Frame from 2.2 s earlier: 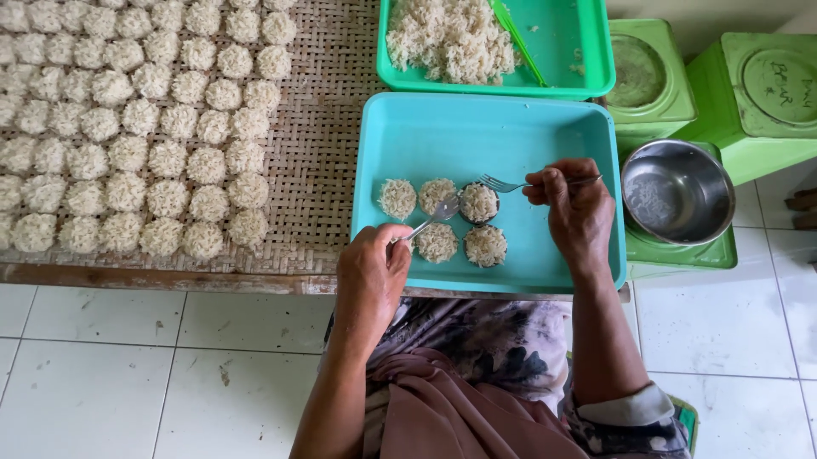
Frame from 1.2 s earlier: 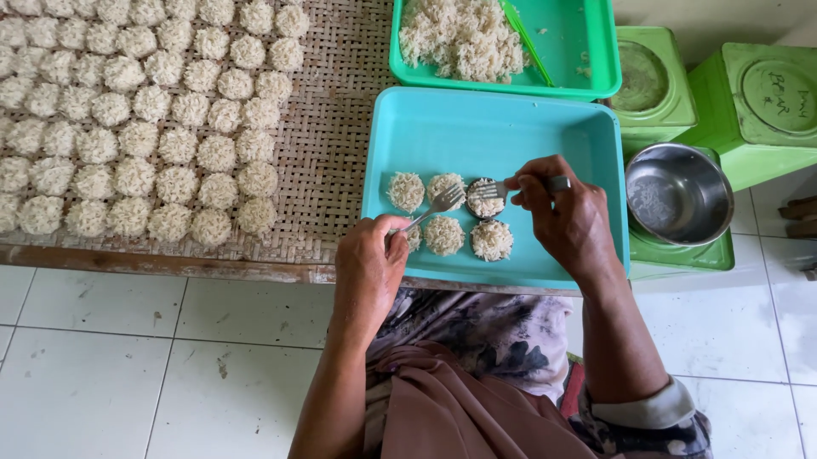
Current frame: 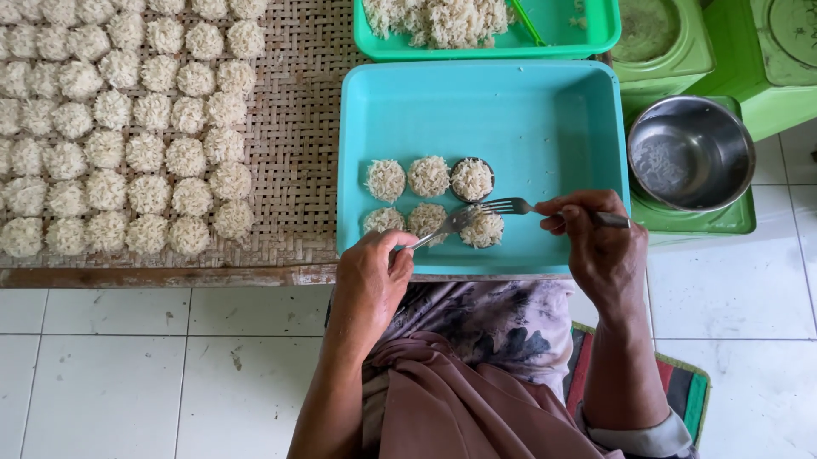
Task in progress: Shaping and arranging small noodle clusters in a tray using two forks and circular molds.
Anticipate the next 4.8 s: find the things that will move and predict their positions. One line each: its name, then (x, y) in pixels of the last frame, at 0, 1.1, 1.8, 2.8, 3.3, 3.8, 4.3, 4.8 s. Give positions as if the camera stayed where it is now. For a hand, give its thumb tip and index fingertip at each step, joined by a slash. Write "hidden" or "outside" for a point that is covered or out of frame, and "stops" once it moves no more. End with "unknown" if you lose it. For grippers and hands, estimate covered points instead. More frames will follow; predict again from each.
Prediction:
metal fork: (428, 238) (411, 248) (415, 246) (418, 241) (407, 256) (417, 259) stops
metal fork: (551, 212) (545, 220) (545, 221) (525, 219) (537, 230) (543, 236) (512, 228) (528, 236)
left hand: (406, 253)/(415, 243) (391, 259)/(404, 248) (398, 259)/(408, 251) (401, 255)/(410, 245) (385, 274)/(393, 264) (402, 272)/(411, 262) stops
right hand: (565, 197)/(555, 210) (563, 204)/(544, 212) (561, 209)/(548, 218) (534, 211)/(522, 216) (550, 221)/(536, 228) (553, 227)/(537, 234) (515, 218)/(505, 225) (539, 226)/(525, 231)

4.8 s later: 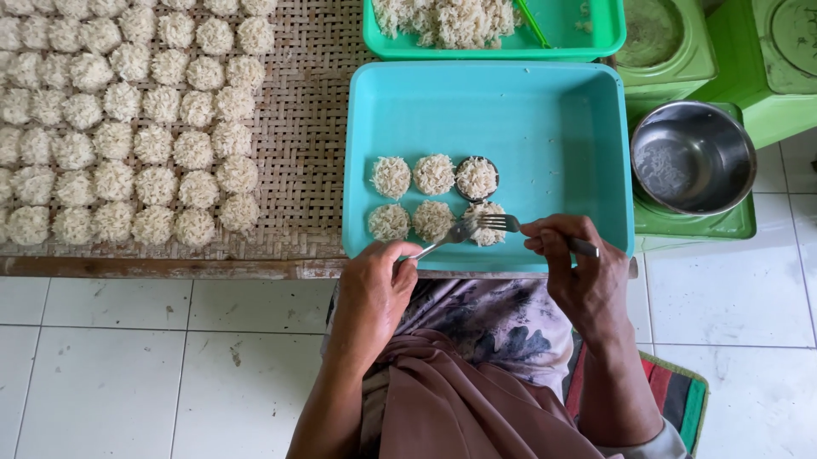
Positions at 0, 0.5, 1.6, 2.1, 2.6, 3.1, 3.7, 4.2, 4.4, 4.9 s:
metal fork: (428, 249) (427, 254) (417, 260) (433, 260) (444, 262) (414, 252) (425, 257) (428, 248) (412, 241) (421, 250)
metal fork: (536, 233) (547, 240) (535, 230) (544, 244) (553, 243) (538, 257) (548, 235) (546, 239) stops
left hand: (411, 263)/(422, 254) (411, 269)/(420, 258) (398, 271)/(407, 263) (416, 272)/(426, 261) (426, 276)/(435, 265) (394, 269)/(406, 258) (406, 268)/(417, 259) (412, 258)/(423, 248) (397, 253)/(406, 244) (404, 262)/(413, 252)
right hand: (547, 224)/(534, 228) (559, 232)/(542, 237) (545, 222)/(530, 227) (549, 238)/(539, 241) (563, 234)/(549, 240) (543, 248)/(530, 251) (564, 224)/(550, 231) (559, 229)/(546, 236) (564, 233)/(552, 240) (560, 229)/(543, 237)

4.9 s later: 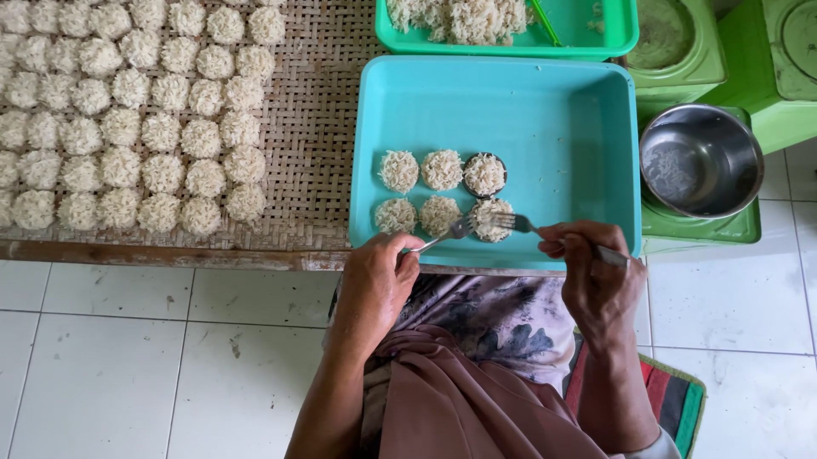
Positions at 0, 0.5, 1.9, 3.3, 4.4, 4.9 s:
metal fork: (430, 244) (434, 242) (404, 238) (467, 235) (455, 239) (468, 237)
metal fork: (554, 237) (536, 236) (510, 195) (585, 226) (595, 228) (602, 241)
left hand: (413, 255)/(422, 246) (416, 255)/(426, 245) (383, 253)/(393, 243) (453, 248)/(461, 239) (438, 250)/(449, 242) (453, 250)/(461, 241)
right hand: (572, 227)/(554, 234) (540, 228)/(527, 234) (500, 187)/(512, 186) (589, 219)/(580, 222) (609, 218)/(598, 227) (622, 231)/(610, 236)

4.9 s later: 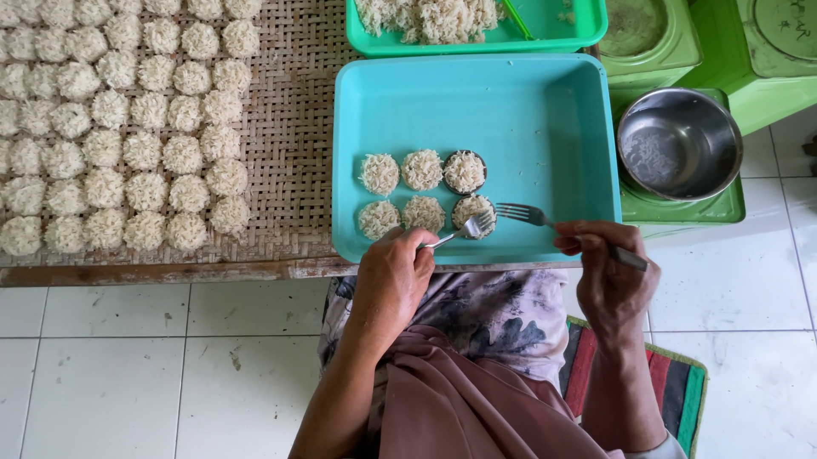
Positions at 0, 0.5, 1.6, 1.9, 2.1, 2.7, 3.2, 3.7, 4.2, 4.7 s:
metal fork: (443, 240) (451, 222) (403, 194) stops
metal fork: (569, 235) (473, 237) (390, 236) (387, 237) (390, 235) (388, 235) (392, 235) stops
dark ring mold: (465, 172) (465, 172) (462, 176) (464, 178) (470, 178) (473, 174) (519, 153) (506, 162) stops
left hand: (429, 253)/(436, 244) (427, 244)/(434, 242) (386, 218)/(394, 224) (384, 217)/(393, 223) (387, 219)/(396, 226) (386, 216)/(396, 225) (390, 214)/(396, 228) stops
right hand: (587, 224)/(577, 229) (474, 286)/(461, 271) (450, 182)/(457, 178) (441, 201)/(464, 170) (448, 196)/(472, 166) (456, 192)/(471, 148) (502, 171)/(514, 120) (501, 158)/(482, 146) (484, 221)/(475, 184) (471, 239)/(474, 191)

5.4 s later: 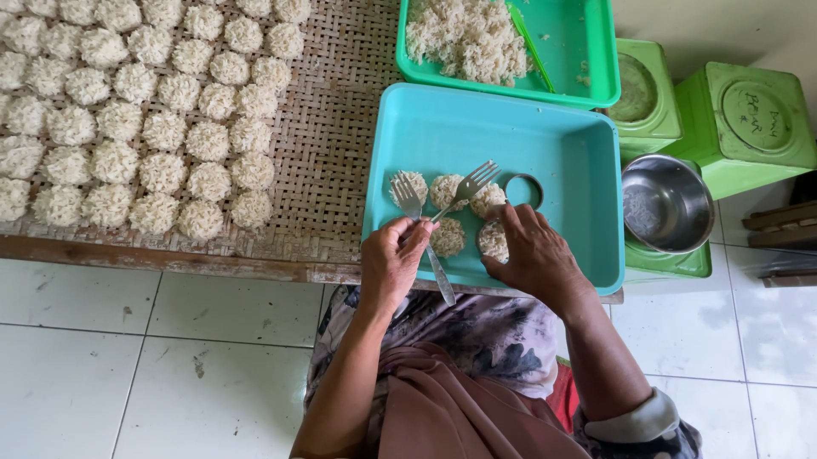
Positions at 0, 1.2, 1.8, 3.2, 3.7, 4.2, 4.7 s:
metal fork: (426, 244) (428, 242) (430, 242) (423, 222) stops
dark ring mold: (498, 241) (527, 242) stops
small clump of noodles: hidden hidden hidden hidden (496, 61) (513, 64) (556, 89)
left hand: (430, 225)/(429, 240) (430, 224)/(429, 236) (433, 227)/(431, 238) (430, 211)/(429, 211) stops
right hand: (486, 260)/(496, 217) (537, 247)/(538, 217) (554, 195)/(540, 173) (483, 53)/(485, 45) (488, 70)/(490, 50) (507, 72)/(505, 48) (559, 107)/(551, 77)

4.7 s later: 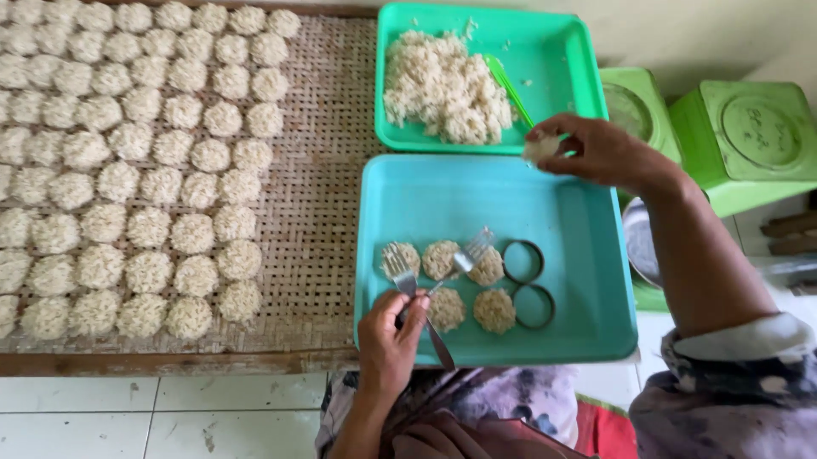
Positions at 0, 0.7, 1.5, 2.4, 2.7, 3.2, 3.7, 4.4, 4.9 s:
small clump of noodles: (541, 149) (525, 261) (518, 249) stops
right hand: (546, 170)/(534, 138) (543, 255)/(531, 245) (524, 95)/(506, 87) (502, 80)/(483, 86) (502, 88)/(498, 84) (506, 88)/(500, 65) (470, 77)/(470, 78) (493, 110)/(487, 95) (502, 106)/(499, 92)

